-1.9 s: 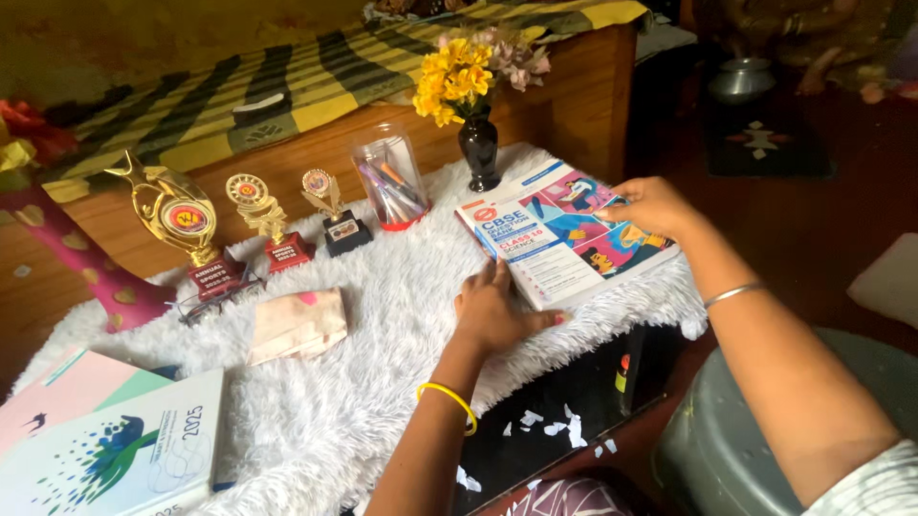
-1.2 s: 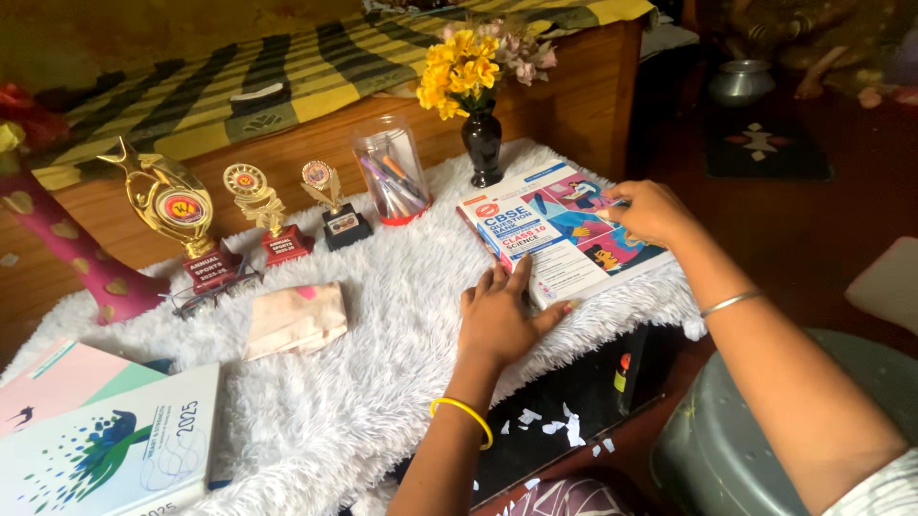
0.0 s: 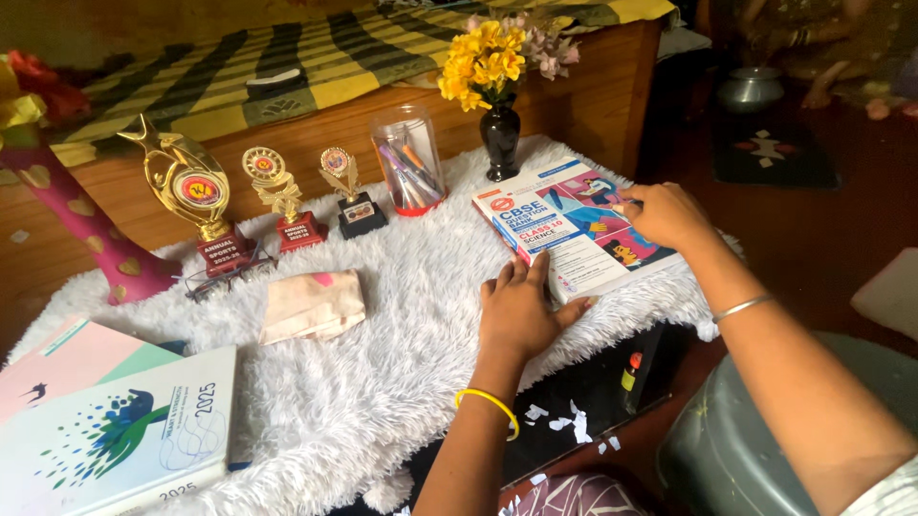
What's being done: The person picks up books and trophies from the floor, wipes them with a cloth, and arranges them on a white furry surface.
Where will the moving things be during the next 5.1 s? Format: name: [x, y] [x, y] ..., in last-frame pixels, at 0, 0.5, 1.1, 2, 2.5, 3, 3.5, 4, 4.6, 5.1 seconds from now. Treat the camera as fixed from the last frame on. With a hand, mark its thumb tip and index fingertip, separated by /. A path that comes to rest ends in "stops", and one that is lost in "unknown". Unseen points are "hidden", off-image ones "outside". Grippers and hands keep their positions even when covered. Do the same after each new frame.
white 2025 hardcover diary: [122, 433] [122, 433] [147, 425] [146, 417] [254, 340] [527, 232] [592, 207] [572, 208] [566, 210] [562, 212]
left hand: [589, 307]/[538, 252] [584, 306]/[539, 255] [242, 458]/[191, 444] [199, 460]/outside [250, 426]/[174, 388] [546, 302]/[452, 255] [584, 264]/[537, 234] [574, 260]/[530, 238] [568, 257]/[536, 237] [558, 258]/[537, 239]
right hand: [622, 208]/[622, 193] [585, 225]/[580, 215] [248, 413]/[241, 376] [249, 409]/[249, 376] [349, 318]/[344, 295] [593, 222]/[597, 210] [620, 208]/[628, 203] [605, 211]/[631, 195] [598, 215]/[611, 204] [586, 219]/[608, 203]

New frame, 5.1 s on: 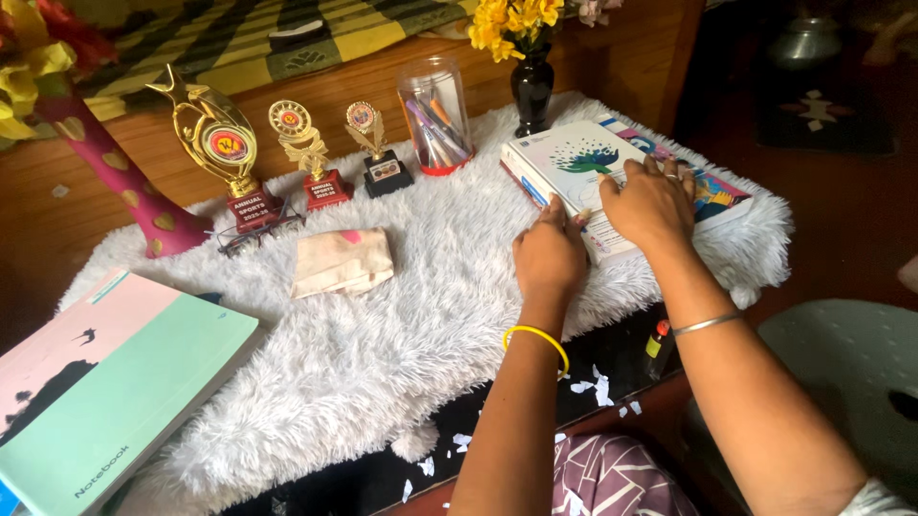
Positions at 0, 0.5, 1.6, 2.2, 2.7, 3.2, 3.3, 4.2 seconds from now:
white 2025 hardcover diary: [582, 165] [540, 173] stops
pink and mint green notebook: [115, 376] [115, 376] [128, 356] [99, 389] [84, 418] [70, 425] [70, 428] [150, 397]
blue notebook with waterfall picture: [7, 499] [7, 499] outside hidden hidden hidden hidden hidden
student's diary booklet with tree cover: hidden hidden hidden hidden [156, 356] [117, 375] [132, 368] outside
left hand: [576, 217]/[554, 198] [559, 269]/[543, 240] outside outside outside outside outside outside
right hand: [606, 178]/[631, 161] [569, 194]/[581, 179] [180, 413]/[123, 397] [52, 502]/[32, 491] [203, 374]/[210, 360] [187, 357]/[199, 354] [222, 322]/[223, 313] [247, 373]/[261, 350]

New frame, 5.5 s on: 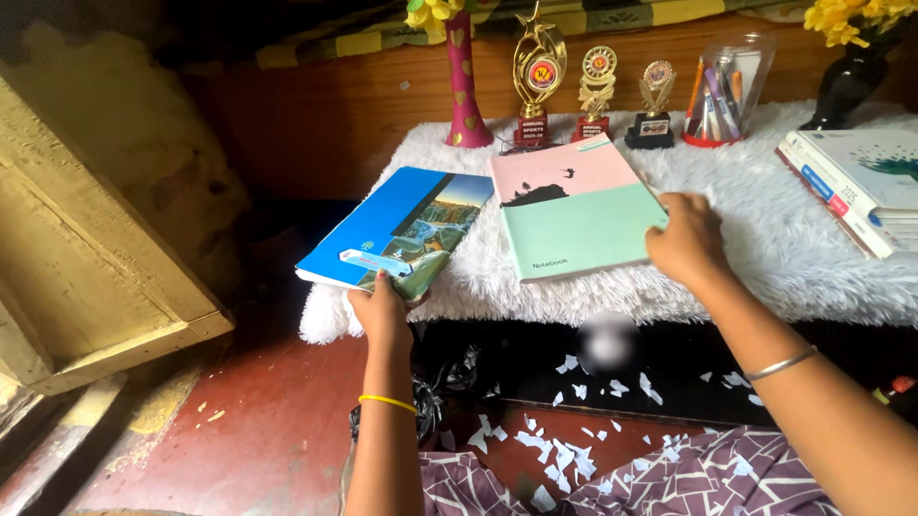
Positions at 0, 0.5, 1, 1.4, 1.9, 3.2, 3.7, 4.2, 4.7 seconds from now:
pink and mint green notebook: [577, 206] [595, 206] [595, 206] [595, 206] [595, 206] [595, 206] [595, 206] [584, 207] [581, 194]
blue notebook with waterfall picture: [402, 229] [400, 216] [405, 205] [403, 183] [420, 201] [432, 199] stops
left hand: [384, 270]/[374, 269] [390, 257]/[372, 254] [372, 234]/[374, 234] [380, 217]/[373, 206] [415, 242]/[406, 239] [371, 251]/[387, 275] [390, 255]/[389, 278] [600, 275]/[566, 230] [597, 259]/[568, 231]
right hand: [650, 223]/[660, 196] [495, 271]/[489, 244] [481, 297]/[464, 256] [484, 297]/[468, 262] [482, 300]/[480, 272] [473, 266]/[487, 257] [481, 272]/[487, 256] [607, 241]/[649, 216] [624, 202]/[669, 163]

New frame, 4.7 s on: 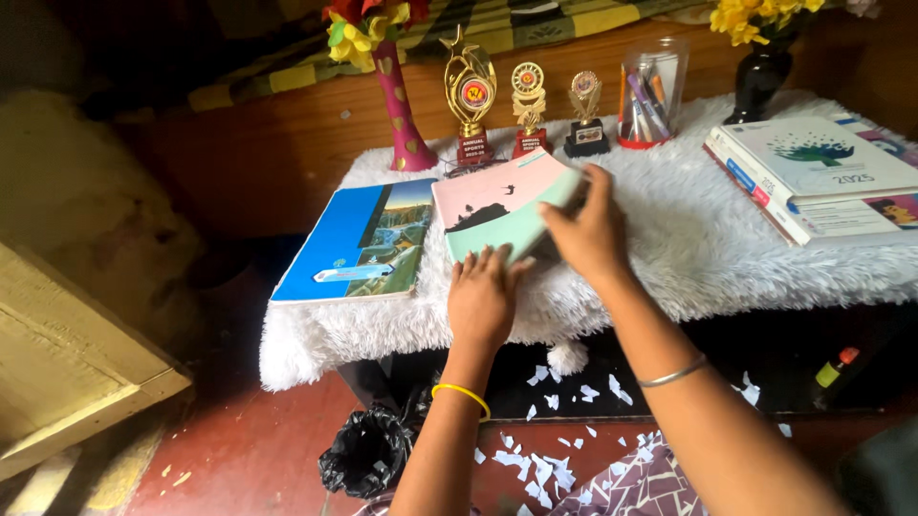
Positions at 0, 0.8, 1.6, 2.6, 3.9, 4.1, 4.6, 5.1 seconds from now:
pink and mint green notebook: [508, 208] [362, 241] [355, 236] [357, 240] [371, 229] [349, 238] stops
student's diary booklet with tree cover: [603, 209] [603, 209] [603, 209] [603, 209] [603, 209] [603, 209] [541, 209] [514, 193]
left hand: [531, 270]/[501, 245] [372, 283]/[374, 289] [332, 289]/[298, 310] [343, 293]/[276, 295] [363, 280]/[289, 262] [443, 256]/[424, 234] [530, 249]/[496, 230] [489, 243]/[476, 224]
right hand: [547, 211]/[583, 169] [423, 309]/[420, 267] [396, 300]/[398, 263] [403, 299]/[408, 267] [473, 269]/[467, 252] [538, 220]/[540, 203] [578, 202]/[602, 179] [534, 200]/[563, 149]

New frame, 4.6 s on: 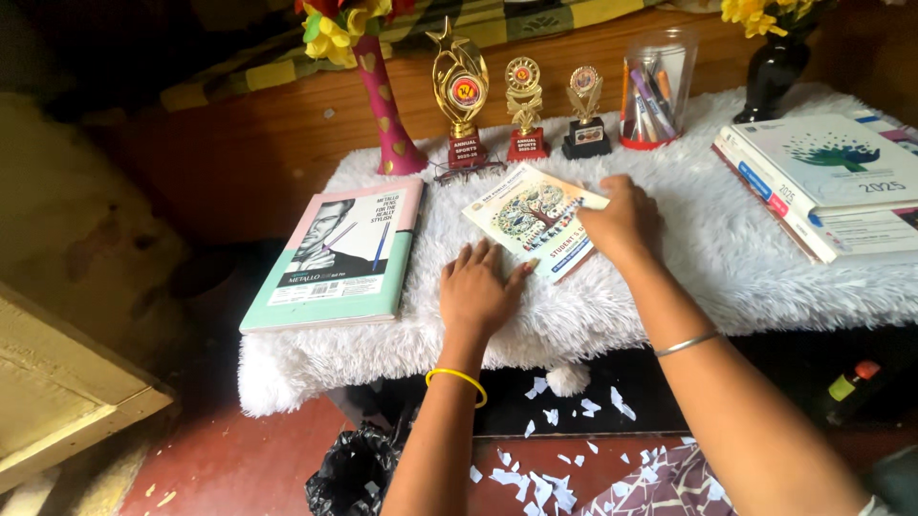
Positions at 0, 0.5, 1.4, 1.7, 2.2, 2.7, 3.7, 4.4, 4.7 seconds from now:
student's diary booklet with tree cover: [539, 219] [510, 204] [543, 222] [477, 212] [439, 240] [408, 207] [361, 229] [377, 219] [378, 218]
left hand: [528, 264]/[492, 242] [483, 257]/[470, 235] [529, 255]/[508, 242] [454, 232]/[469, 221] [366, 273]/[423, 230] [376, 242]/[388, 226] [405, 253]/[377, 225] [417, 250]/[389, 221] [416, 252]/[389, 222]
right hand: [579, 211]/[605, 186] [531, 211]/[563, 157] [566, 213]/[572, 223] [496, 225]/[487, 215] [457, 304]/[443, 268] [429, 290]/[429, 249] [416, 269]/[414, 245] [435, 229]/[439, 229] [432, 234]/[430, 223]

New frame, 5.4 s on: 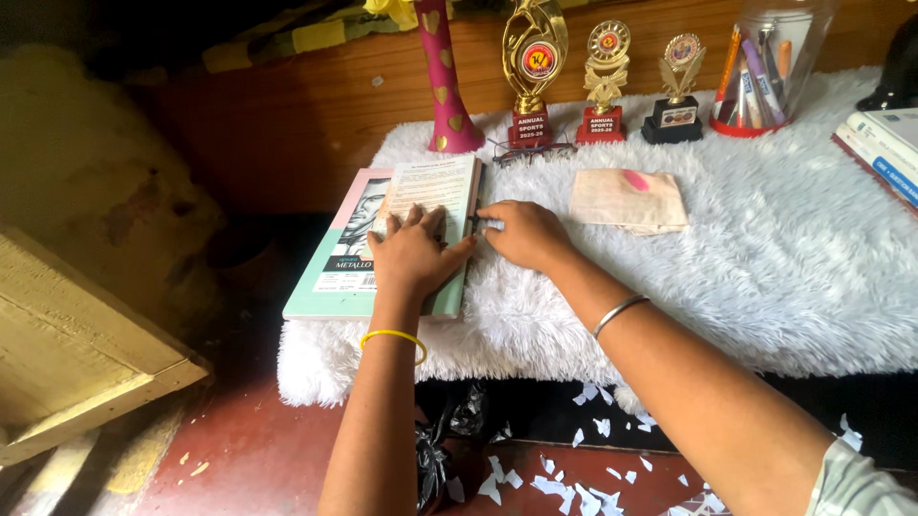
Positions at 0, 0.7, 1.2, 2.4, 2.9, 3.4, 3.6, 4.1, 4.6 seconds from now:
folded cream cloth with pink spot: [628, 199] [628, 199] [606, 196] [621, 199] [623, 193] [517, 257] [520, 55] [490, 52] [483, 91]
left hand: [471, 245]/[439, 210] [473, 242]/[436, 208] [452, 224]/[430, 234] [429, 240]/[411, 232] [430, 236]/[414, 231] [431, 237]/[414, 235] [430, 236]/[415, 237] [431, 238]/[414, 239] [425, 241]/[417, 251]
right hand: [487, 232]/[482, 214] [487, 232]/[481, 215] [575, 218]/[590, 171] [642, 181]/[649, 176] [644, 188]/[644, 159] [552, 229]/[538, 218] [553, 45]/[548, 28] [531, 69]/[518, 53] [529, 118]/[520, 100]

